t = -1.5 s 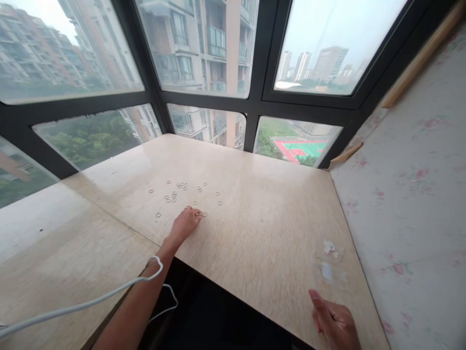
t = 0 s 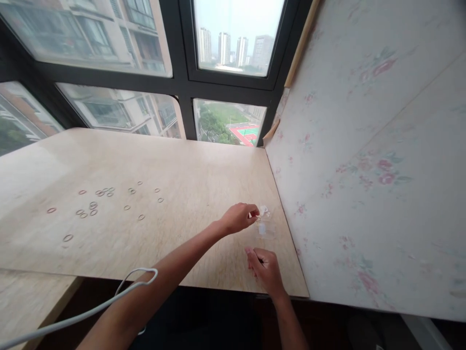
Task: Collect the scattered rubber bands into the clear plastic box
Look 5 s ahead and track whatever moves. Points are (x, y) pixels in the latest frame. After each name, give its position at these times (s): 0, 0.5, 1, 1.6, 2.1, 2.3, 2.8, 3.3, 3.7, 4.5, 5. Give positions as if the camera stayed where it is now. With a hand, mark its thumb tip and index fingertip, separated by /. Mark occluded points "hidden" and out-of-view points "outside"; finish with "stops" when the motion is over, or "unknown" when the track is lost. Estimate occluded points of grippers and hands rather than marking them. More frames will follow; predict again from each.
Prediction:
yellow rubber band: (127, 207) (127, 207) (127, 207) (127, 207) (129, 211) (129, 217) (164, 206) (258, 217) (254, 220) hidden hidden
left hand: (255, 219)/(257, 219) (248, 213)/(251, 212) (190, 254)/(197, 253) (164, 281)/(171, 280) (165, 285)/(168, 282) (164, 284)/(168, 282) (161, 279)/(170, 279) (173, 273)/(179, 275) (168, 278)/(174, 280) (76, 219)/(81, 212) (80, 221)/(84, 223)
right hand: (248, 250)/(252, 270) (248, 250)/(252, 271) (244, 251)/(249, 270) (139, 218)/(143, 217) (132, 213)/(135, 214) (131, 218)/(132, 219) (158, 209)/(166, 210) (257, 216)/(259, 219) (256, 222)/(254, 219) (218, 256)/(215, 248) (218, 256)/(214, 250)

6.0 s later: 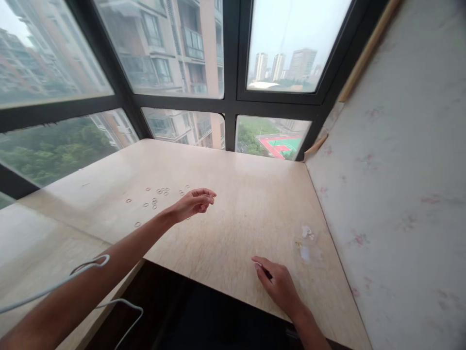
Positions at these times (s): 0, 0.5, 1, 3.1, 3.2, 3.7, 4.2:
yellow rubber band: (214, 198) (301, 236) (300, 240) hidden hidden hidden hidden
thin rubber band: (154, 207) (154, 207) (154, 207) (158, 209) (161, 211) (170, 210) (253, 219)
left hand: (212, 201)/(213, 198) (300, 235)/(300, 237) (295, 235)/(298, 233) (214, 262)/(214, 268) (212, 262)/(218, 261) (209, 266)/(210, 274) (210, 267)/(204, 275)
right hand: (258, 266)/(250, 259) (258, 264)/(250, 259) (259, 264)/(250, 258) (159, 213)/(161, 212) (162, 214)/(163, 215) (169, 213)/(170, 212) (253, 215)/(257, 219)

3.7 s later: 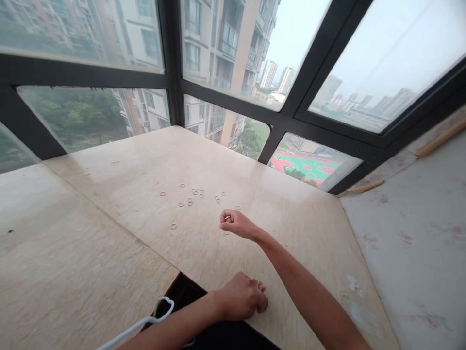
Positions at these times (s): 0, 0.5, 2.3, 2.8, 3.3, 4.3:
thin rubber band: (221, 223) (319, 263) hidden hidden hidden hidden
thin rubber band: (190, 203) (190, 203) (190, 203) (190, 204) (204, 209) (374, 304)
left hand: (256, 301)/(257, 311) (256, 301)/(251, 311) (189, 204)/(189, 201) (192, 207)/(190, 209) (205, 213)/(203, 213) (374, 305)/(382, 305)
right hand: (222, 227)/(222, 226) (323, 260)/(320, 262) unknown

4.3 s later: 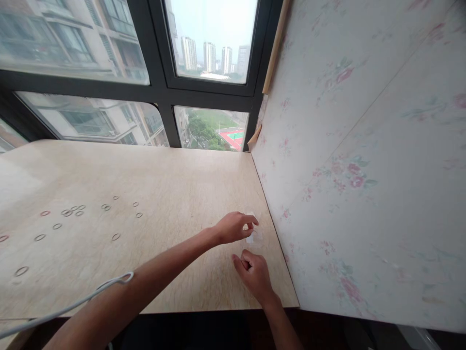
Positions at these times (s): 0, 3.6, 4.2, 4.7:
yellow rubber band: (68, 214) (101, 202) (238, 213) (254, 226)
left hand: (250, 230)/(257, 226) (99, 202)/(105, 200) (237, 212)/(236, 214) (253, 226)/(256, 228)

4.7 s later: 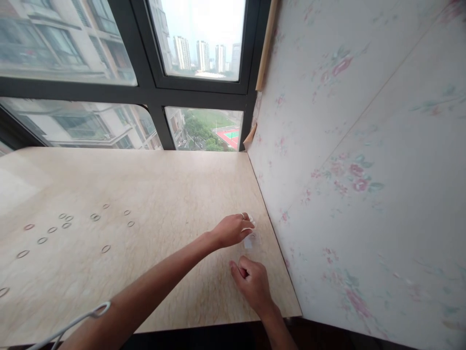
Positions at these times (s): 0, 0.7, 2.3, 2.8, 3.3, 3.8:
red rubber band: outside outside outside outside (121, 234) (249, 233)
left hand: (251, 231)/(254, 233) (167, 302)/(174, 303) unknown
right hand: (233, 263)/(245, 279) (218, 269)/(234, 282) outside outside/(2, 263) (115, 230)/(124, 240) (246, 232)/(249, 233)

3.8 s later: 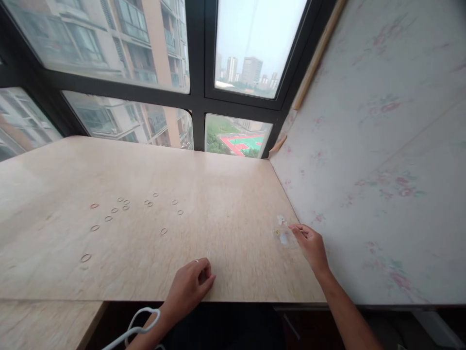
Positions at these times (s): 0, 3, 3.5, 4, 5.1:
red rubber band: (95, 205) (90, 221) (91, 227) (134, 201) (289, 228)
left hand: (211, 276)/(207, 280) (91, 227)/(91, 226) (94, 227)/(87, 230) (137, 201)/(135, 197) (289, 227)/(291, 230)

